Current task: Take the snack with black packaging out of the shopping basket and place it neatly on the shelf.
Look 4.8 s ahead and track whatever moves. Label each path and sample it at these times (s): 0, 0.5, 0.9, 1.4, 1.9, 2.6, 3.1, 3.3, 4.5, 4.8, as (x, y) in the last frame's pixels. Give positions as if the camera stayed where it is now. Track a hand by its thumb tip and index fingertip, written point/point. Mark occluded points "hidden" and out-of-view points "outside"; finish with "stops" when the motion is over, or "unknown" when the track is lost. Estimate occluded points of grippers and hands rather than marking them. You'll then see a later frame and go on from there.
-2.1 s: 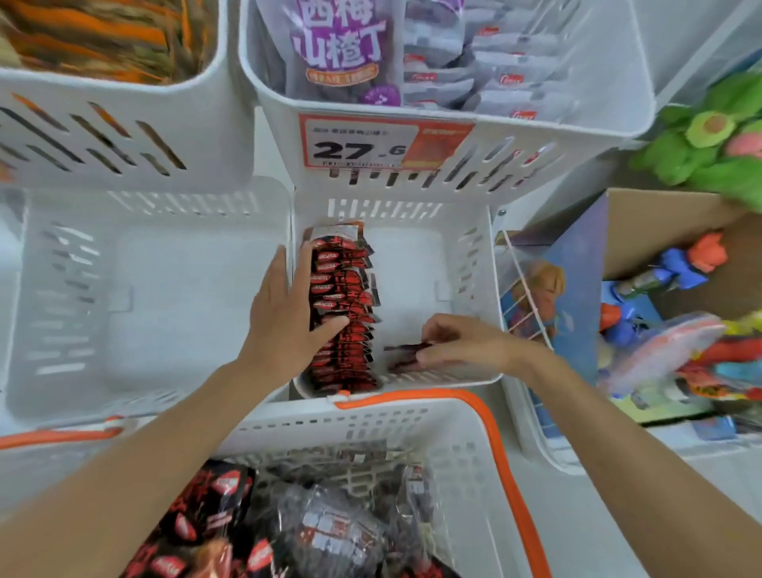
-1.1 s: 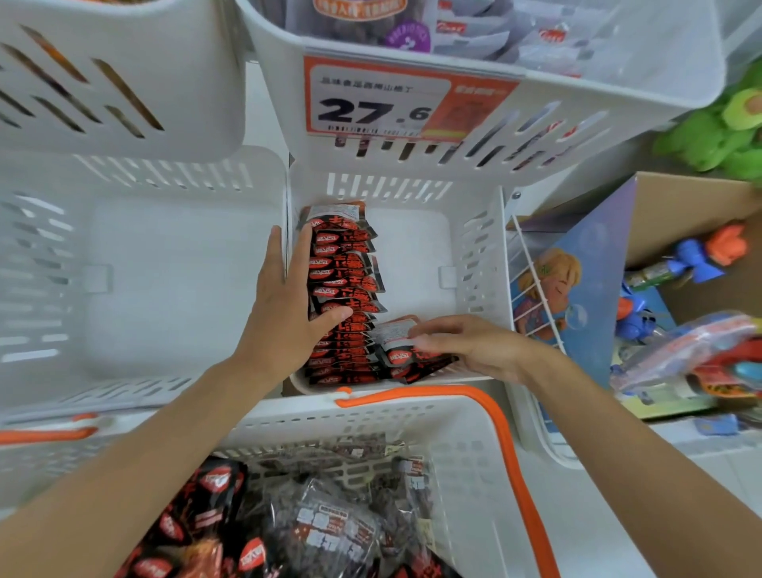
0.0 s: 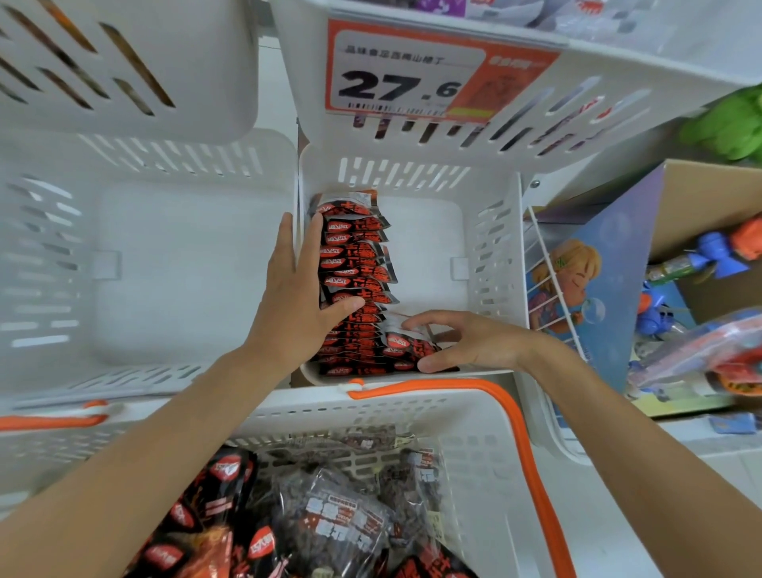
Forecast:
black snack packets: hidden hidden hidden outside outside outside (479, 253) (431, 294) (409, 318) (413, 324)
left hand: (360, 295)/(315, 209) (334, 353)/(310, 277) outside/(145, 516) outside outside/(31, 536) outside/(274, 487) (371, 303)/(291, 211) (357, 307)/(285, 226) (353, 304)/(287, 226) (352, 302)/(285, 226)
right hand: (415, 366)/(400, 329) (420, 314)/(426, 289) outside outside/(257, 555) outside (246, 557)/(267, 387) (496, 256)/(501, 221) (440, 310)/(445, 293) (404, 319)/(399, 301) (396, 347)/(386, 299)

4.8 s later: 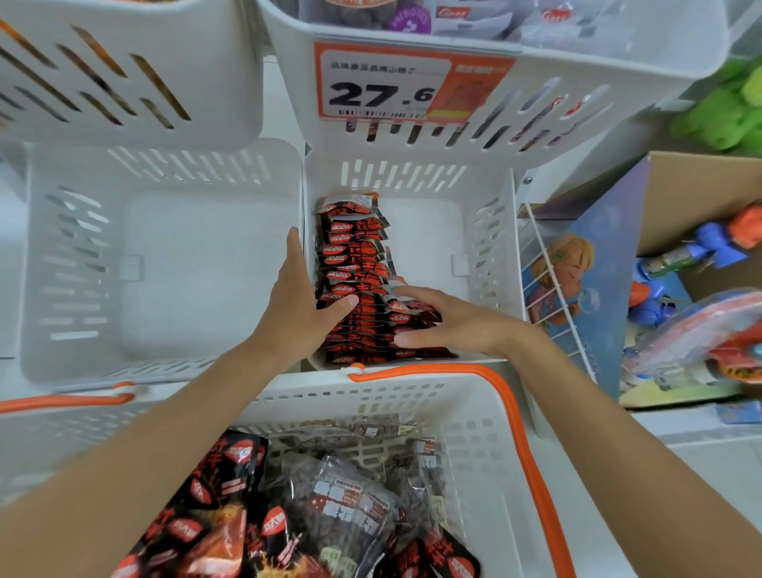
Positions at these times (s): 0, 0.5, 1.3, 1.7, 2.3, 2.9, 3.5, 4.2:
black snack packets: hidden hidden outside (213, 534) (260, 483) (385, 400) (411, 280) (410, 283)
left hand: (355, 297)/(292, 227) (316, 364)/(304, 305) outside/(285, 515) outside/(231, 514) (162, 452)/(233, 415) (390, 454)/(365, 351) (357, 283)/(295, 214) (353, 265)/(301, 195)
right hand: (397, 337)/(387, 294) (372, 391)/(371, 342) (319, 575)/outside (244, 540)/(333, 392) (331, 471)/(324, 461) (396, 415)/(391, 350) (418, 301)/(420, 284) (405, 288)/(399, 267)

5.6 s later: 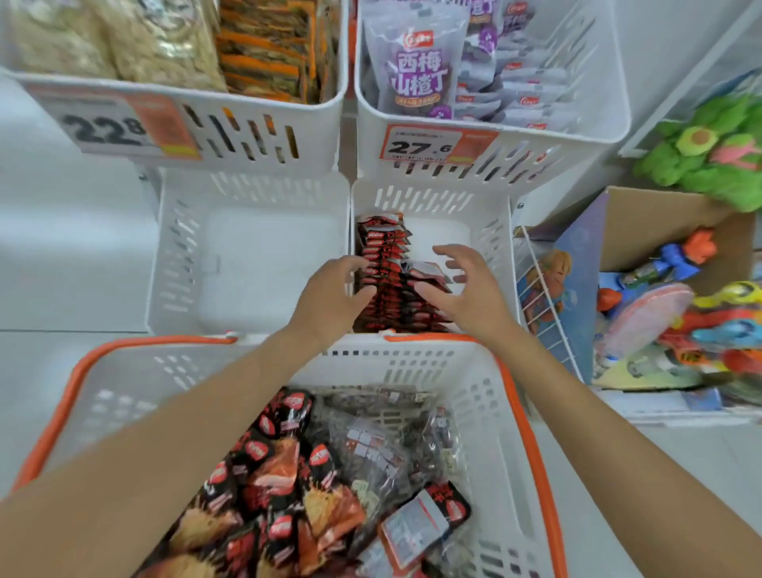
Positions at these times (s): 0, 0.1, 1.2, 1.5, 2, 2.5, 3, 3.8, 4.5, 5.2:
black snack packets: hidden hidden (186, 463) (138, 443) (119, 422) (256, 392) (410, 313) (427, 262) stops
left hand: (372, 286)/(367, 262) (359, 307)/(360, 284) (198, 467)/(189, 471) (135, 437)/(157, 404) (115, 439)/(134, 412) (255, 408)/(287, 375) (421, 346)/(418, 292) (394, 265)/(368, 210) (391, 267)/(363, 211) (196, 433)/(185, 391)
right hand: (417, 286)/(430, 251) (390, 322)/(397, 286) (298, 499)/(317, 424) (336, 417)/(335, 406) (237, 491)/(249, 477) (279, 365)/(287, 358) (420, 323)/(416, 286) (426, 267)/(423, 256) (422, 268)/(422, 230) (268, 448)/(302, 397)

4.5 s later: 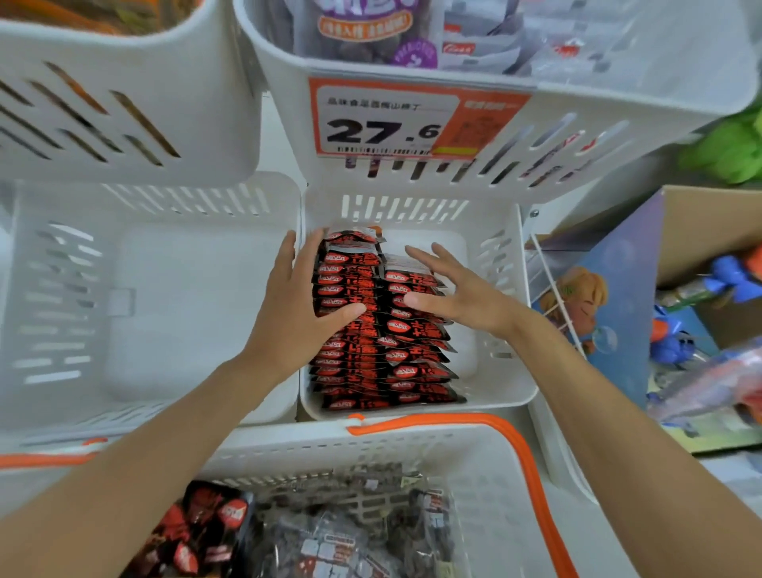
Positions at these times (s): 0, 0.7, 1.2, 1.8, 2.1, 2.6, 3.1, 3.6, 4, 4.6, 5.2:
black snack packets: hidden hidden (116, 568) outside outside (152, 544) (426, 383) (421, 256) (414, 261) (416, 252) (416, 252)
left hand: (363, 303)/(321, 226) outside outside outside outside outside (426, 457)/(426, 401) (371, 311)/(322, 215) (372, 313)/(325, 220) (159, 482)/(132, 403) outside
right hand: (405, 301)/(405, 247) outside/(234, 506) (131, 574)/outside outside/(160, 521) (100, 576)/(113, 577) (190, 467)/(178, 462) (442, 419)/(430, 366) (417, 268)/(420, 252) (398, 276)/(403, 247) (211, 501)/(235, 432) outside

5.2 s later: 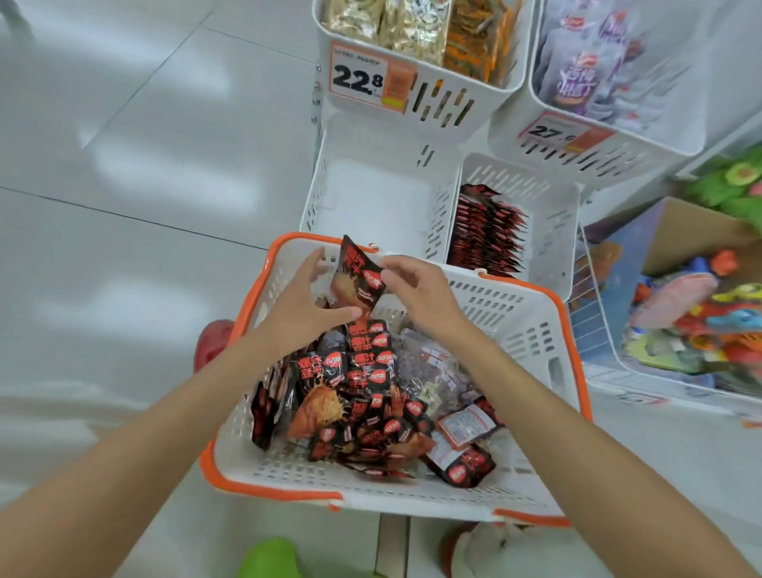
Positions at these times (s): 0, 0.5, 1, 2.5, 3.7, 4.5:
black snack packets: (358, 277) (323, 288) (424, 299) (542, 292) (546, 281) (546, 281)
left hand: (358, 311)/(330, 256) (328, 302)/(333, 279) (425, 327)/(415, 300) (507, 272)/(506, 254) (513, 247)/(518, 223) (358, 323)/(342, 287)
right hand: (384, 274)/(373, 269) (375, 381)/(380, 374) (444, 271)/(442, 267) (567, 303)/(548, 286) (538, 248)/(543, 232) (406, 310)/(404, 309)

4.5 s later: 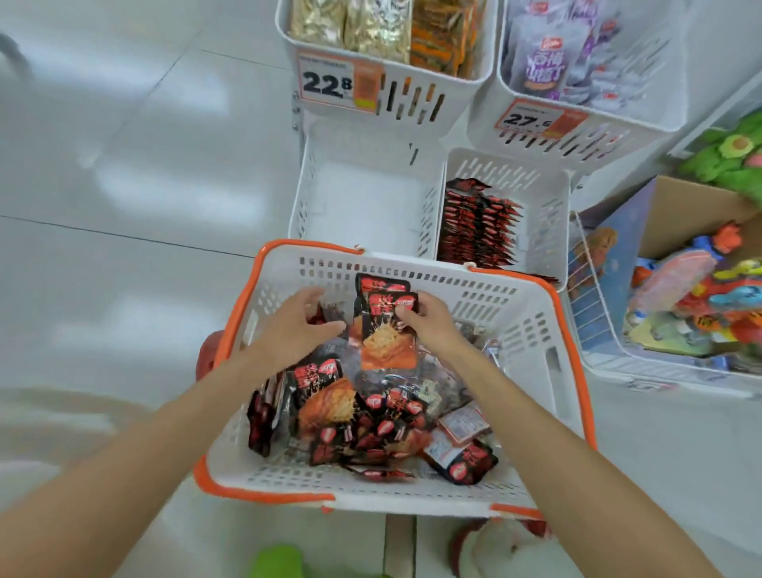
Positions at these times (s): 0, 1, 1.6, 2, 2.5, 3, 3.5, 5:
black snack packets: (386, 324) (407, 251) (534, 240) (579, 218) (548, 244) (535, 256) (533, 254) (531, 260)
left hand: (345, 324)/(329, 289) (371, 259)/(376, 239) (511, 269)/(513, 235) (523, 248)/(520, 199) (503, 267)/(507, 222) stops
right hand: (395, 308)/(394, 308) (445, 226)/(449, 228) (533, 206)/(543, 229) (576, 230)/(580, 216) (551, 255)/(545, 238) (524, 267)/(522, 257) (523, 266)/(513, 256) (513, 274)/(513, 260)

